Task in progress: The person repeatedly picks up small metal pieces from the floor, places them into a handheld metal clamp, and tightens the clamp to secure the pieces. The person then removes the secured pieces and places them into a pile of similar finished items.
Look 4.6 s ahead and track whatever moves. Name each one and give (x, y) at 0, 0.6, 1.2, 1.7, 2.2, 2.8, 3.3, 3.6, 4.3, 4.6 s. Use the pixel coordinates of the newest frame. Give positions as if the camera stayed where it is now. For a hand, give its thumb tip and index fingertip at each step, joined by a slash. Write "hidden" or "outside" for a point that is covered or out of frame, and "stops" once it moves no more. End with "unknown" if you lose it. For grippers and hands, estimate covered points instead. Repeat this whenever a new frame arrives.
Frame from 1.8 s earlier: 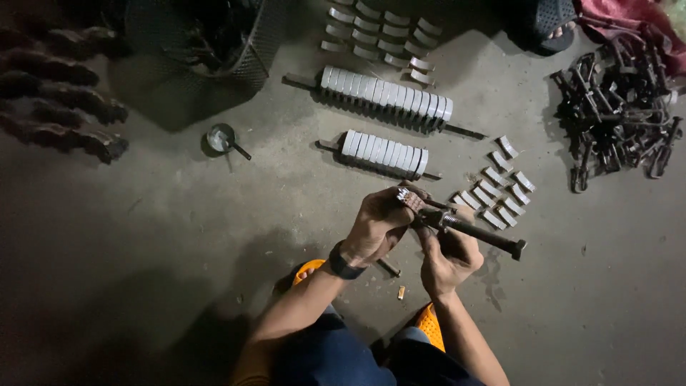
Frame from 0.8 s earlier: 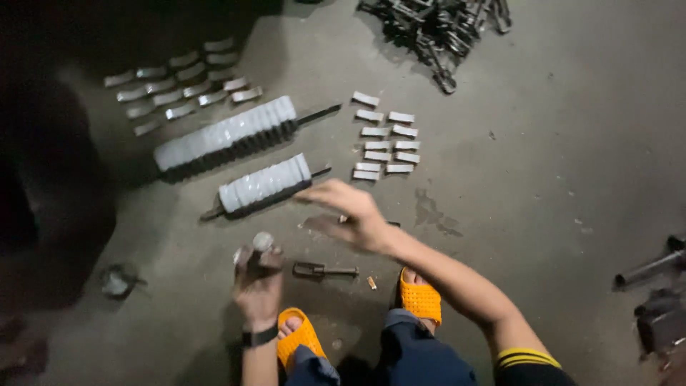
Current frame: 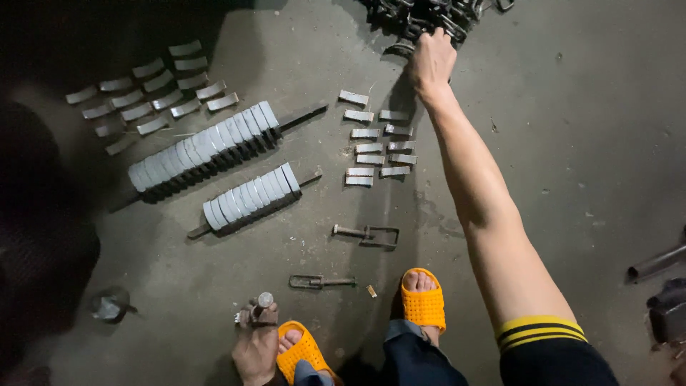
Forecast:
curved brake shoe with lining: (242, 317) (212, 319) (178, 353) (178, 354) (171, 362) (181, 342) (189, 353) (221, 333) (294, 264) (289, 267)
dark screw clamp with long bolt: (263, 308) (241, 297) (197, 323) (161, 372) outside (206, 356) (239, 329) (261, 323) (321, 274) (313, 268)
dark curved metal strip: (399, 49) (325, 264) (192, 370) (200, 364) (197, 377) (199, 349) hidden hidden hidden hidden
left hand: (243, 318)/(249, 308) (215, 322)/(224, 321) (178, 356)/(183, 335) (171, 355)/(181, 338) (172, 361)/(174, 352) (192, 350)/(195, 345) (202, 358)/(199, 339) (231, 332)/(227, 317) (292, 281)/(287, 260) (298, 284)/(285, 257)
right hand: (429, 50)/(427, 50) (313, 276)/(318, 267) outside/(193, 376) outside outside outside/(182, 362) (283, 317)/(274, 306) (272, 325)/(303, 331) (330, 275)/(349, 291) (330, 275)/(341, 271)

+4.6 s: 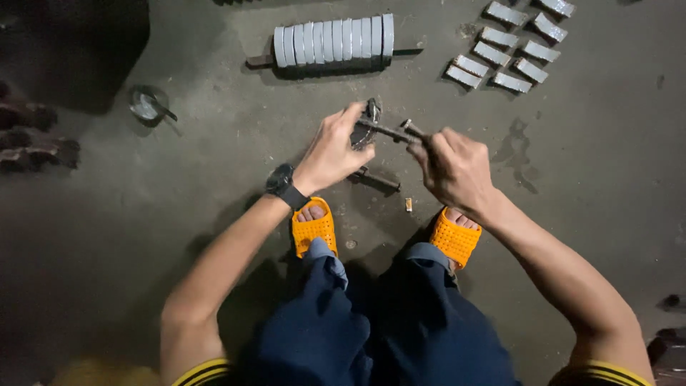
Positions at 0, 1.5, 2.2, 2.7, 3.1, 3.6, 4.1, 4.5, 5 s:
curved brake shoe with lining: (367, 122) (332, 171) (341, 156) (356, 165) (344, 190) (299, 167) (375, 197) (381, 192) (366, 141)
dark screw clamp with long bolt: (394, 134) (302, 140) (365, 165) (374, 176) (349, 194) (302, 175) (382, 207) (391, 205) (376, 161)
screw clamp with narrow loop frame: (374, 180) (374, 180) (374, 180) (374, 180) (374, 180) (364, 166) (396, 241) (370, 241) (372, 193)
left hand: (369, 146)/(368, 109) (314, 164)/(331, 151) (347, 175)/(336, 146) (364, 179)/(357, 163) (361, 203)/(351, 190) (325, 165)/(313, 173) (368, 209)/(364, 196) (377, 206)/(388, 193) (362, 150)/(367, 140)
right hand: (413, 149)/(426, 150) (398, 197)/(397, 183) (377, 179)/(382, 169) (387, 187)/(387, 182) (410, 169)/(407, 163) (365, 173)/(362, 159) (394, 268)/(353, 240) (349, 272)/(367, 260) (357, 211)/(362, 204)

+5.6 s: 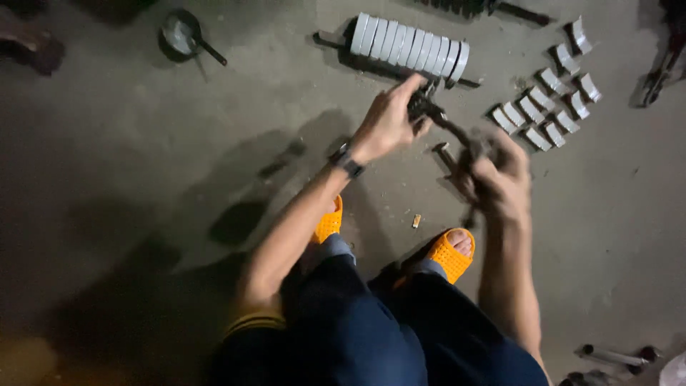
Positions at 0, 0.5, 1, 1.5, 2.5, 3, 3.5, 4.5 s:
curved brake shoe with lining: (421, 99) (415, 123) (416, 130) (380, 134) (434, 137) (420, 134) (420, 134) (284, 40)
dark screw clamp with long bolt: (439, 117) (422, 152) (420, 157) (375, 158) (418, 163) (405, 157) (399, 161) (269, 63)
screw clamp with wide rectangular frame: (450, 163) (450, 163) (450, 163) (450, 163) (483, 175) (537, 207) (528, 201) (479, 195)
screw clamp with narrow loop frame: (473, 177) (442, 181) (406, 209) (383, 181) (400, 182) stops
left hand: (429, 116)/(428, 94) (390, 142)/(412, 107) (427, 160)/(436, 160) (373, 165)/(384, 166) (417, 163)/(416, 173) (404, 157)/(411, 165) (409, 167)/(401, 174) (262, 76)/(268, 60)
right hand: (476, 159)/(468, 142) (429, 176)/(435, 167) (411, 189)/(415, 205) (380, 187)/(395, 174) (496, 175)/(495, 161) (530, 198)/(546, 174) (515, 195)/(522, 179) (468, 208)/(484, 192)

